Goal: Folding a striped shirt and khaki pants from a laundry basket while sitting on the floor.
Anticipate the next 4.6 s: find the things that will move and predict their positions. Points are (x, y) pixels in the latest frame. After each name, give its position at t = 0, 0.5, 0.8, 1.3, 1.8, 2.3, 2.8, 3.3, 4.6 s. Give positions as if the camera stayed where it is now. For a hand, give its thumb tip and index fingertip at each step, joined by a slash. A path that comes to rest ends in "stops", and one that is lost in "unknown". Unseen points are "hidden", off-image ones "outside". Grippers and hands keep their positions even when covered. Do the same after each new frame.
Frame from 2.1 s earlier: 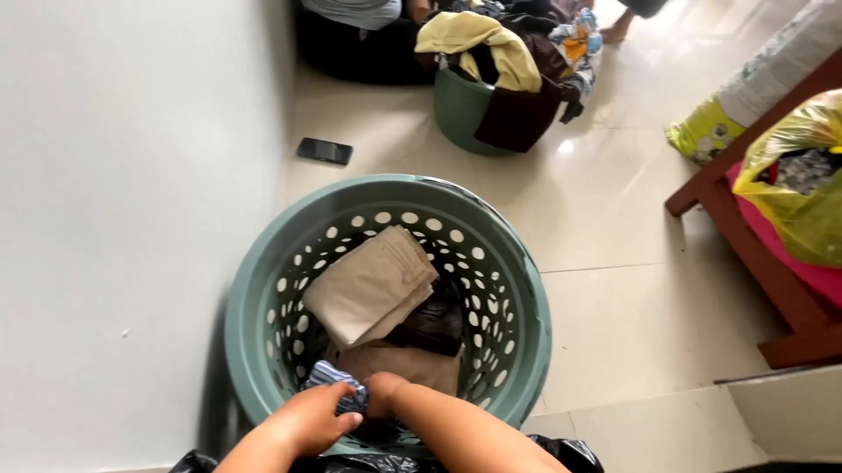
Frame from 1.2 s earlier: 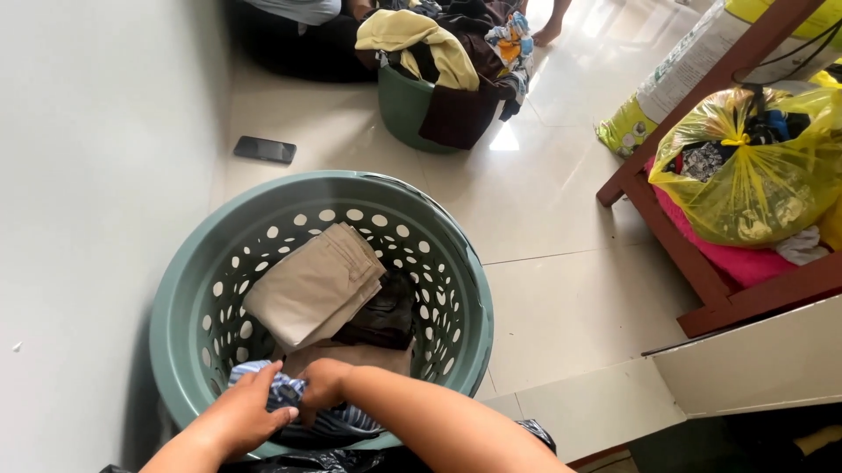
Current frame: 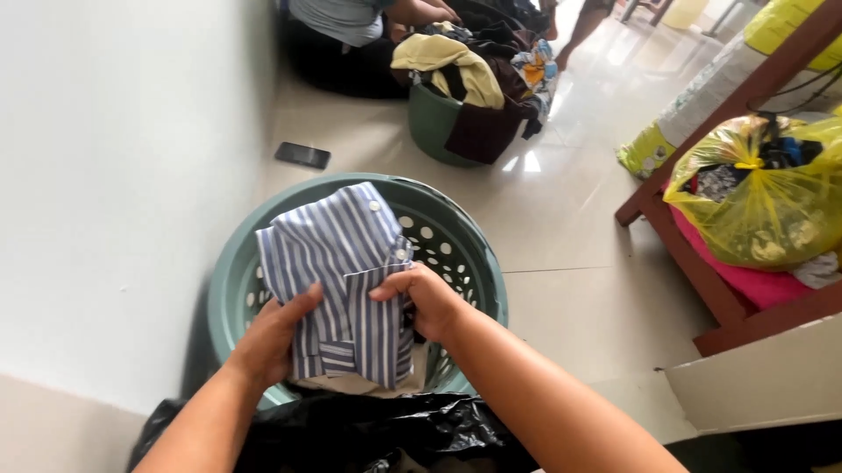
blue and white striped shirt: (339, 286) (327, 304) (333, 308) (364, 297) (336, 290) (365, 277) (362, 286) (389, 283) (337, 288)
left hand: (323, 286)/(317, 285) (316, 306)/(312, 293) (324, 311)/(324, 300) (331, 278)/(366, 286) (323, 275)/(350, 282) (347, 285)/(348, 278) (310, 277)/(322, 281) (358, 301)/(291, 263) (311, 258)/(330, 259)
right hand: (374, 299)/(370, 271) (359, 308)/(381, 271) (340, 336)/(357, 287) (359, 319)/(398, 266) (351, 324)/(352, 274) (344, 312)/(373, 269) (408, 284)/(413, 281) (436, 262)/(443, 250) (365, 307)/(380, 265)

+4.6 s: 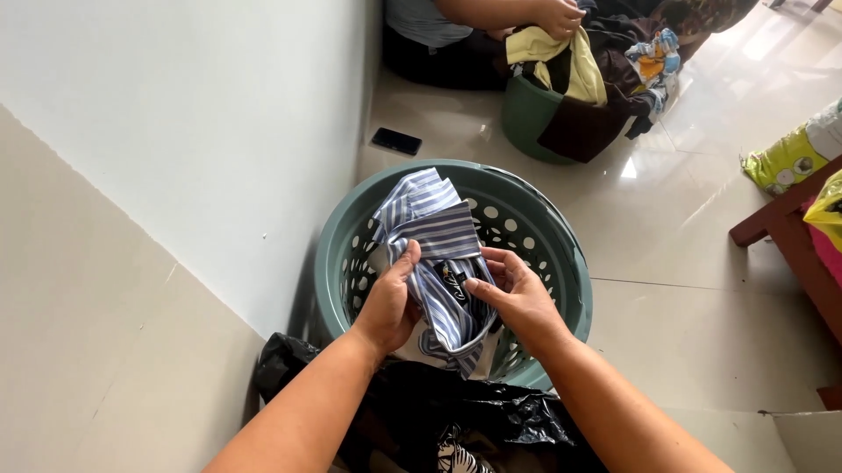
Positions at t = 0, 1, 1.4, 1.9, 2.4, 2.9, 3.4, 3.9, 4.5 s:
blue and white striped shirt: (437, 263) (442, 284) (444, 288) (434, 287) (429, 285) (434, 278) (432, 268) (480, 263) (447, 256)
left hand: (423, 231)/(434, 236) (392, 255)/(468, 268) (465, 299)/(470, 281) (485, 289)/(457, 280) (446, 289)/(438, 272) (435, 287)/(434, 268) (427, 296)/(435, 270) (485, 362)/(494, 304) (465, 279)/(438, 248)
right hand: (460, 285)/(475, 248) (458, 285)/(476, 250) (470, 274)/(468, 258) (455, 303)/(456, 267) (452, 306)/(438, 269) (479, 273)/(484, 270) (470, 276)/(472, 281) (522, 250)/(467, 262) (438, 352)/(444, 280)

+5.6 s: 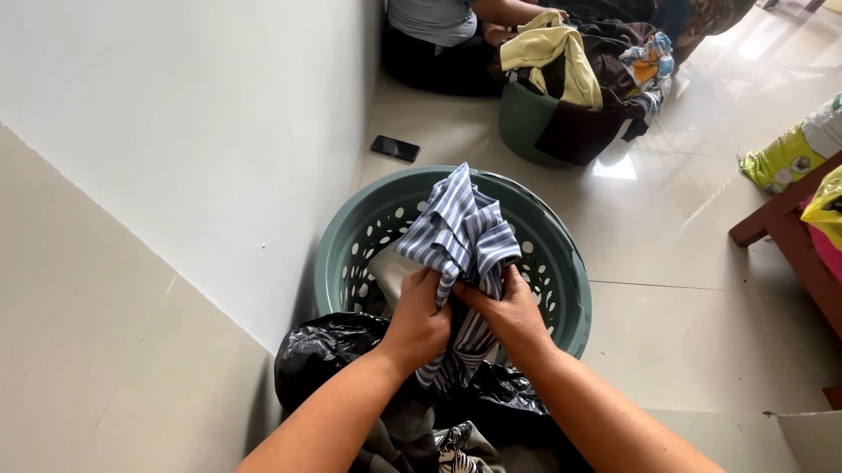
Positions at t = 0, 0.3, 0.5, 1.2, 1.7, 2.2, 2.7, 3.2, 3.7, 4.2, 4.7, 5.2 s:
blue and white striped shirt: (463, 260) (462, 260) (456, 261) (459, 258) (451, 274) (448, 275) (453, 266) (453, 272) (452, 278) stops
left hand: (446, 298)/(461, 269) (471, 307)/(459, 254) (478, 292)/(451, 248) (453, 289)/(444, 243) (407, 277)/(387, 202) (414, 276)/(436, 233) (465, 284)/(429, 231) (442, 287)/(425, 229) (438, 286)/(421, 228) (443, 286)/(426, 233) (441, 285)/(431, 234) (446, 289)/(435, 238)
right hand: (452, 294)/(475, 260) (459, 305)/(478, 263) (465, 304)/(478, 261) (473, 269)/(465, 256) (510, 250)/(480, 255) (476, 274)/(466, 268) (475, 283)/(468, 276) (463, 293)/(462, 283) (456, 298)/(466, 278) (459, 301)/(470, 270) (432, 311)/(459, 261) (448, 302)/(462, 263)

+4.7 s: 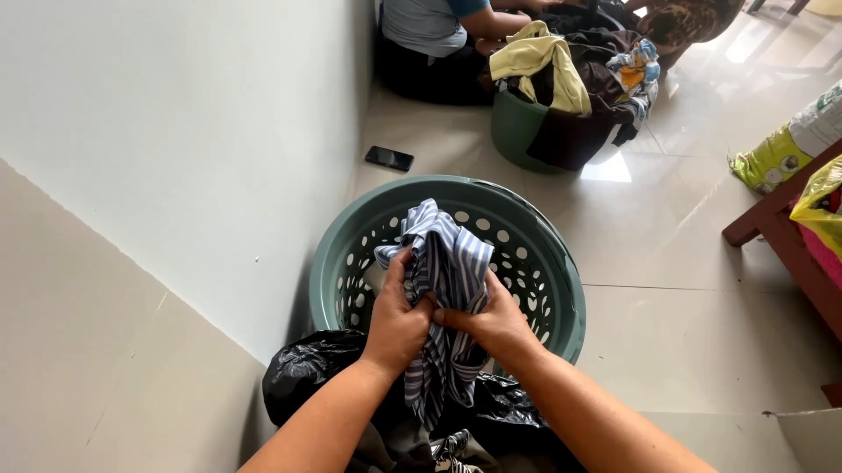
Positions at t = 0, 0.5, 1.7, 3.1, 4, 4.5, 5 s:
blue and white striped shirt: (445, 289) (445, 288) (433, 286) (482, 329) (482, 315) (474, 308) (463, 295)
left hand: (433, 295)/(421, 244) (438, 298)/(426, 248) (388, 287)/(409, 228) (443, 330)/(485, 305) (430, 306)/(470, 255) (402, 307)/(411, 296) (392, 268)/(392, 267)
right hand: (425, 321)/(451, 270) (441, 311)/(454, 271) (468, 294)/(493, 274) (497, 301)/(501, 287) (496, 285)/(504, 273) (507, 267)/(528, 259) (509, 262)/(531, 257)

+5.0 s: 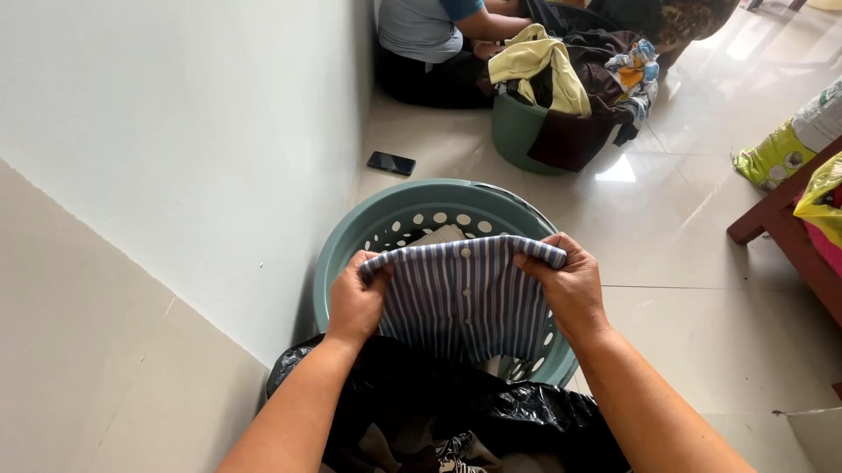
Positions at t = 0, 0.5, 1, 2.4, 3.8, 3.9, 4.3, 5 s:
blue and white striped shirt: (463, 296) (459, 313) (457, 314) (467, 287) (411, 250) (408, 258) (427, 285) (416, 278)
left hand: (392, 270)/(392, 269) (452, 313)/(444, 247) (441, 298)/(446, 285) (464, 314)/(457, 315) (391, 278)/(400, 264) (384, 280)/(400, 268) (398, 299)/(414, 286) (376, 270)/(395, 262)
right hand: (509, 262)/(530, 256) (466, 308)/(476, 289) (466, 325)/(468, 305) (480, 281)/(485, 269) (492, 268)/(486, 250) (496, 272)/(488, 250) (485, 311)/(470, 264) (487, 280)/(480, 257)

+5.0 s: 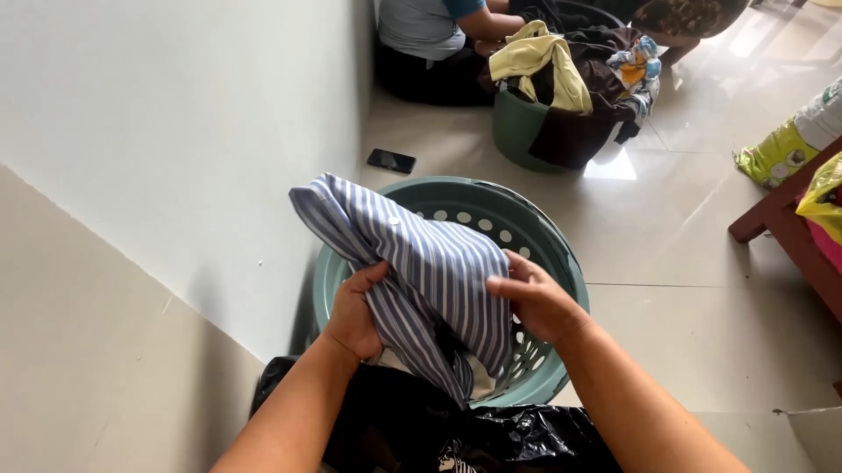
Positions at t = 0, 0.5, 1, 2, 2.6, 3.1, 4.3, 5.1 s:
blue and white striped shirt: (418, 279) (421, 287) (453, 300) (473, 297) (454, 293) (461, 295) (470, 302) (465, 293)
left hand: (378, 270)/(397, 262) (377, 266)/(403, 260) (416, 277)/(419, 277) (444, 281)/(449, 287) (419, 289)/(414, 265) (401, 286)/(416, 273) (410, 294)/(415, 283) (406, 274)/(402, 260)
right hand: (489, 281)/(482, 258) (469, 328)/(468, 292) (479, 279)/(470, 278) (506, 254)/(490, 276) (473, 280)/(466, 295) (486, 264)/(473, 276) (516, 253)/(515, 257) (536, 245)/(530, 255)

